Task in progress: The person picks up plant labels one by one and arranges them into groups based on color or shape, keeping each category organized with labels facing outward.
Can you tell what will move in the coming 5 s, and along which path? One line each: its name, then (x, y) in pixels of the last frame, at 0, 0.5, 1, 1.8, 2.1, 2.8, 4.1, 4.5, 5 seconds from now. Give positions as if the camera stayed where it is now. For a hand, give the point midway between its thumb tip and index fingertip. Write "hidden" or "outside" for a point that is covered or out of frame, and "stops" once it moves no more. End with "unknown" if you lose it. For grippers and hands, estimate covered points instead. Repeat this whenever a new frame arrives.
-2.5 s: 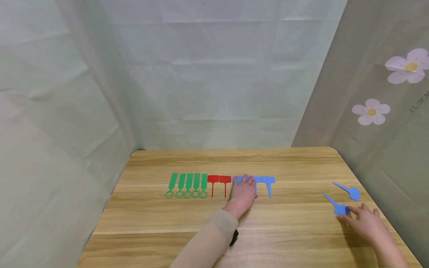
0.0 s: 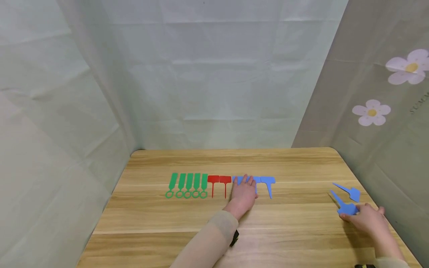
blue T-shaped plant label: (345, 207) (344, 206) (343, 203) (330, 195) (328, 194) (330, 192) (298, 186) (289, 184) (283, 183)
right hand: (343, 211) (343, 210) (345, 204) (332, 194) (330, 194) (333, 192) (299, 180) (287, 176) (280, 176)

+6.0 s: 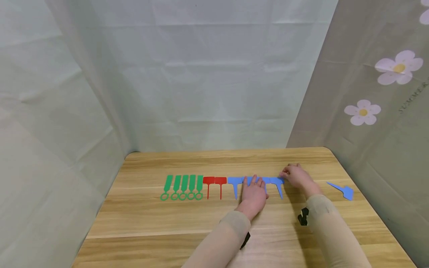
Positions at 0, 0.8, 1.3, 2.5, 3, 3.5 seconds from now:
right hand: (275, 175) (274, 176) (274, 176) (278, 175) (307, 177) (336, 187)

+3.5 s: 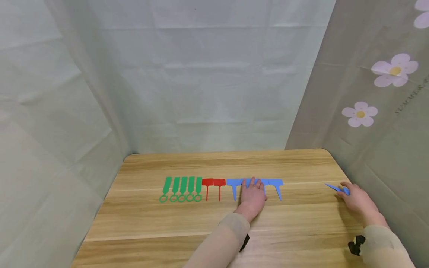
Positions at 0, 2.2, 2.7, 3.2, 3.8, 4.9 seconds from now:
blue T-shaped plant label: (343, 191) hidden hidden (340, 195) (322, 174) (291, 182)

